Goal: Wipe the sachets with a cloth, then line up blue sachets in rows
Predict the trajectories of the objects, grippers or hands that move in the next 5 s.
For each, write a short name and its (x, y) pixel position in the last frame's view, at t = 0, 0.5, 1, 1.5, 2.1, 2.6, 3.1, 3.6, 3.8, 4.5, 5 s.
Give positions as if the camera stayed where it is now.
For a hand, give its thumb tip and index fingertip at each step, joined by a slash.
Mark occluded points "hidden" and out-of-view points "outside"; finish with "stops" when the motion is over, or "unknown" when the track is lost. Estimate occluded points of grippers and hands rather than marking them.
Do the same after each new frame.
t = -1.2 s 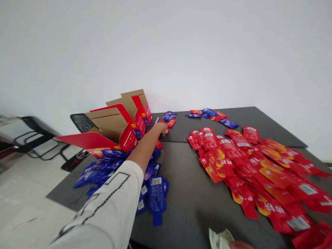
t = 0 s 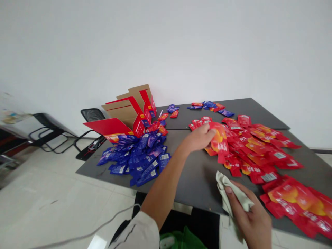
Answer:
white cloth: (231, 197) (231, 194) (230, 196) (193, 183) (191, 182) (195, 173) (200, 157) (197, 162) (199, 163) (212, 166) (237, 193)
red sachet: (218, 140) (195, 177) (196, 177) (198, 171) (197, 173) (194, 179) (196, 177) (196, 177) (196, 177) (195, 174) (200, 178)
left hand: (215, 138)/(211, 144) (193, 169)/(192, 171) (201, 210)/(201, 193) (198, 210)/(201, 200) (197, 208)/(199, 201) (197, 208)/(198, 202) (197, 208)/(199, 202) (197, 209)/(199, 202) (197, 208)/(199, 203) (197, 186)/(197, 182) (207, 173)/(201, 160)
right hand: (228, 192)/(230, 183) (228, 186)/(233, 181) (225, 184)/(231, 181) (195, 184)/(192, 175) (196, 185)/(190, 176) (197, 175)/(193, 165) (201, 160)/(199, 151) (200, 166)/(195, 158) (200, 167)/(195, 156) (212, 167)/(211, 157) (234, 188)/(238, 183)

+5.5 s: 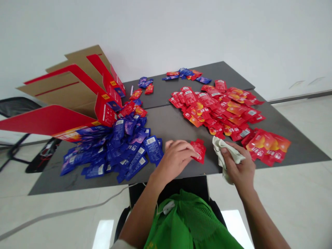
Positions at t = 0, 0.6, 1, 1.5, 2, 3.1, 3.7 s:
white cloth: (225, 154) (205, 153) (196, 140) (194, 151) (189, 164) (227, 163) (226, 167)
red sachet: (198, 151) (194, 155) (194, 156) (194, 156) (196, 151) (199, 153) (195, 145)
left hand: (194, 156)/(199, 158) (196, 181)/(198, 170) (194, 177)/(197, 171) (194, 177)/(197, 172) (194, 177)/(196, 175) (198, 153)/(192, 144) (194, 139)/(188, 146)
right hand: (222, 150)/(225, 145) (204, 155)/(202, 146) (198, 144)/(193, 136) (196, 155)/(191, 147) (194, 166)/(188, 155) (225, 159)/(227, 152) (224, 165)/(224, 158)

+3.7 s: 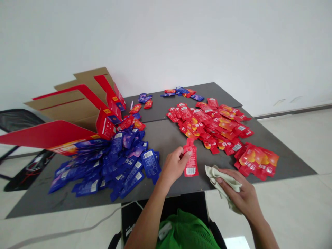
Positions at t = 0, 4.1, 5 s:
red sachet: (190, 159) (195, 115) (195, 115)
blue sachet: hidden (183, 86) (187, 163)
left hand: (189, 152)/(184, 160) (174, 84)/(171, 88) (190, 170)/(186, 157)

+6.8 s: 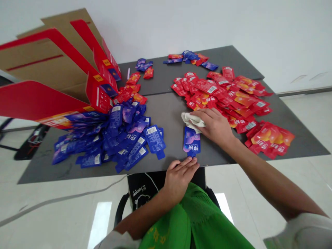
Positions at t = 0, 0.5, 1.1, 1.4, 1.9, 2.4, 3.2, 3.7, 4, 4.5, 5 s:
white cloth: (192, 121) (189, 137) (222, 140) (229, 151) (229, 150) (233, 145) (206, 134) (207, 126) (229, 155) (229, 159) (230, 160)
blue sachet: (192, 140) (192, 141) (193, 139) (193, 142) (201, 132) (201, 143) (199, 145) (200, 144) (201, 143) (198, 142) (152, 139)
left hand: (194, 169)/(199, 165) (194, 169)/(199, 165) (198, 146)/(195, 136) (200, 140)/(189, 124) (200, 133)/(204, 130) (196, 165)/(203, 158) (199, 168)/(203, 164) (204, 161)/(204, 157) (203, 138)/(193, 127) (203, 139)/(197, 138) (150, 124)/(146, 136)
right hand: (194, 125)/(190, 115) (191, 142)/(186, 133) (219, 139)/(221, 130) (226, 147)/(228, 140) (227, 146)/(227, 140) (230, 142)/(232, 134) (207, 138)/(203, 126) (207, 128)/(206, 119) (228, 151)/(229, 144) (228, 156)/(227, 148) (228, 155)/(227, 148)

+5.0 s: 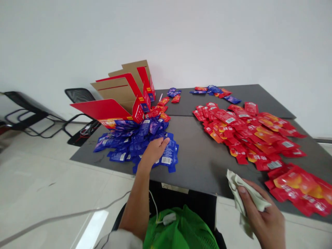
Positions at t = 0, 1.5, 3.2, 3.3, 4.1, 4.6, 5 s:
blue sachet: (168, 151) (174, 164) stops
red sachet: hidden hidden (154, 115) (154, 114) (167, 96) (206, 160) (203, 164)
left hand: (169, 138)/(163, 148) (170, 143)/(170, 145) (163, 111)/(160, 110) (164, 111)/(161, 111) (174, 88)/(173, 88) (211, 143)/(209, 142) (208, 147)/(212, 145)

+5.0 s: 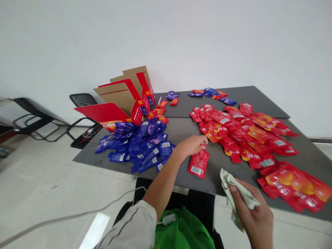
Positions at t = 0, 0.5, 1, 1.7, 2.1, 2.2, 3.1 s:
white cloth: (235, 194) (239, 188) (196, 167) (199, 164) (202, 147) (203, 143) (203, 148)
left hand: (203, 146)/(207, 145) (206, 205)/(207, 187) (200, 192)/(202, 183) stops
right hand: (231, 189)/(234, 181) (234, 182)/(236, 175) (199, 172)/(193, 163) (201, 166)/(196, 155) (201, 147)/(201, 141) (202, 144)/(203, 137) (202, 148)/(203, 141)

